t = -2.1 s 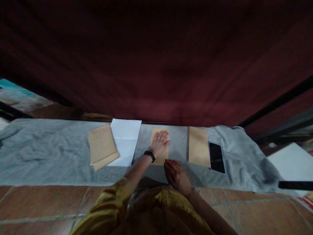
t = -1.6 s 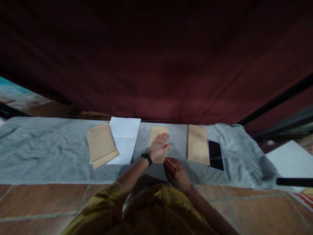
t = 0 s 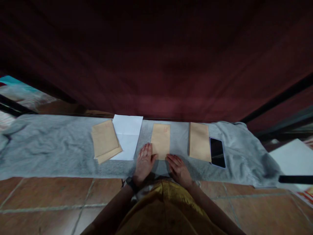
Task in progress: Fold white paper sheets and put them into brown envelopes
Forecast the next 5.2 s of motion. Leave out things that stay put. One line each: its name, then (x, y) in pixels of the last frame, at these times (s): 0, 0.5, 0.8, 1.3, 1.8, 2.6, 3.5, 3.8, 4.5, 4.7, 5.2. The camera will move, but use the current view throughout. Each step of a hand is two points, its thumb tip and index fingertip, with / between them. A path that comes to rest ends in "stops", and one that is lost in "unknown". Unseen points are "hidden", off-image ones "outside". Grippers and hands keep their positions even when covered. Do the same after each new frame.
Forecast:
brown envelope: (160, 141) (160, 140) (166, 134) (165, 141) (163, 141) stops
right hand: (171, 167)/(165, 159) (164, 164)/(163, 153) (172, 152)/(168, 148) (169, 158)/(163, 163) (167, 168)/(165, 156) (167, 167)/(165, 155) (174, 165)/(168, 160) (176, 163)/(170, 160) (165, 139)/(165, 132) (165, 137)/(166, 130) (169, 151)/(168, 141)

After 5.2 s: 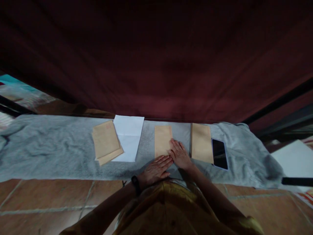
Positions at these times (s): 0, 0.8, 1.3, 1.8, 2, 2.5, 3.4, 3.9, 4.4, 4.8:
left hand: (170, 175)/(174, 163) (172, 141)/(171, 133) (172, 142)/(171, 133) (172, 147)/(172, 137) (172, 150)/(172, 140) (172, 158)/(174, 150) (170, 175)/(173, 163) (171, 176)/(174, 163) (171, 177)/(173, 164) (162, 172)/(164, 162)
right hand: (171, 152)/(169, 142) (176, 169)/(171, 162) (177, 168)/(171, 162) (177, 168)/(171, 163) (177, 168)/(171, 163) (177, 169)/(171, 162) (165, 144)/(163, 137) (169, 150)/(167, 142) (173, 165)/(170, 154) (175, 173)/(172, 160)

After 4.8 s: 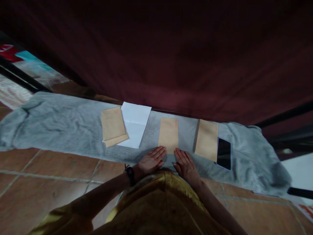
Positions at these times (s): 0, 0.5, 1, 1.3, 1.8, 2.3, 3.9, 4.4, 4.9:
brown envelope: (169, 135) (169, 134) (179, 126) (174, 131) (171, 132) (171, 132) (171, 132) (177, 127) (194, 129)
left hand: (163, 162)/(166, 153) (156, 153)/(163, 150) (163, 138)/(158, 127) (178, 146)/(172, 140) (167, 146)/(165, 137) (176, 141)/(178, 133) (166, 139)/(164, 131) (177, 140)/(171, 134) (181, 145)/(176, 137)
right hand: (176, 165)/(175, 152) (172, 158)/(169, 148) (185, 140)/(181, 138) (180, 145)/(177, 145) (176, 152)/(171, 153) (169, 158)/(170, 148) (171, 156)/(169, 147) (185, 142)/(180, 143) (194, 145)/(189, 150)

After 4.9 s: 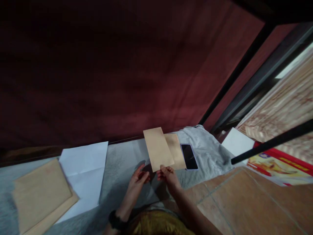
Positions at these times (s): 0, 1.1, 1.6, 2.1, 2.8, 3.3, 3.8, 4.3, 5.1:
brown envelope: (158, 148) (174, 152) stops
creased white paper sheet: (83, 174) (83, 174) (82, 175) (83, 176) (89, 176) (87, 177) (102, 175) (128, 167) (134, 164)
left hand: (149, 172)/(145, 164) (142, 176)/(143, 172) (98, 189)/(101, 181) (98, 183)/(102, 182) (113, 174)/(105, 182) (105, 179)/(98, 187) (124, 174)/(126, 174) (146, 173)/(145, 166) (135, 178)/(135, 164)
right hand: (161, 165)/(160, 172) (174, 166)/(172, 172) (165, 173)/(164, 176) unknown

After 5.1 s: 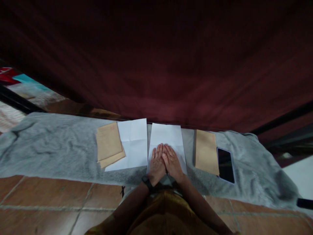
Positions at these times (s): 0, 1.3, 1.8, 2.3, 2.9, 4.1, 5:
left hand: (164, 159)/(166, 147) (159, 158)/(156, 147) (157, 158)/(153, 147) (164, 165)/(167, 153) (164, 166)/(157, 152) (171, 152)/(170, 143) (161, 136)/(159, 128)
right hand: (164, 156)/(162, 146) (172, 156)/(176, 146) (175, 158)/(181, 148) (165, 163)/(166, 153) (174, 163)/(181, 152) (173, 159)/(174, 150) (165, 134)/(166, 128)

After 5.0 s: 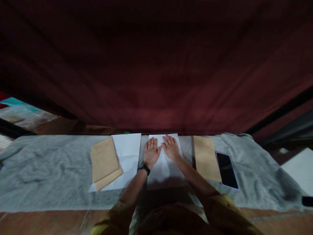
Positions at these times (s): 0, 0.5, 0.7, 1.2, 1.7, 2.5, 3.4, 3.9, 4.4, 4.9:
left hand: (159, 147)/(156, 139) (160, 147)/(155, 140) (158, 150)/(155, 142) (158, 162)/(156, 153) (158, 162)/(155, 153) (159, 158)/(159, 150) (155, 149)/(151, 141) (160, 160)/(158, 150) (157, 177)/(154, 164) (150, 194)/(159, 181)
right hand: (163, 144)/(164, 138) (175, 147)/(180, 141) (179, 153)/(180, 145) (182, 159)/(182, 153) (183, 158)/(184, 153) (174, 153)/(173, 147) (176, 147)/(181, 141) (162, 172)/(163, 160) (172, 172)/(175, 160) (181, 174)/(179, 164)

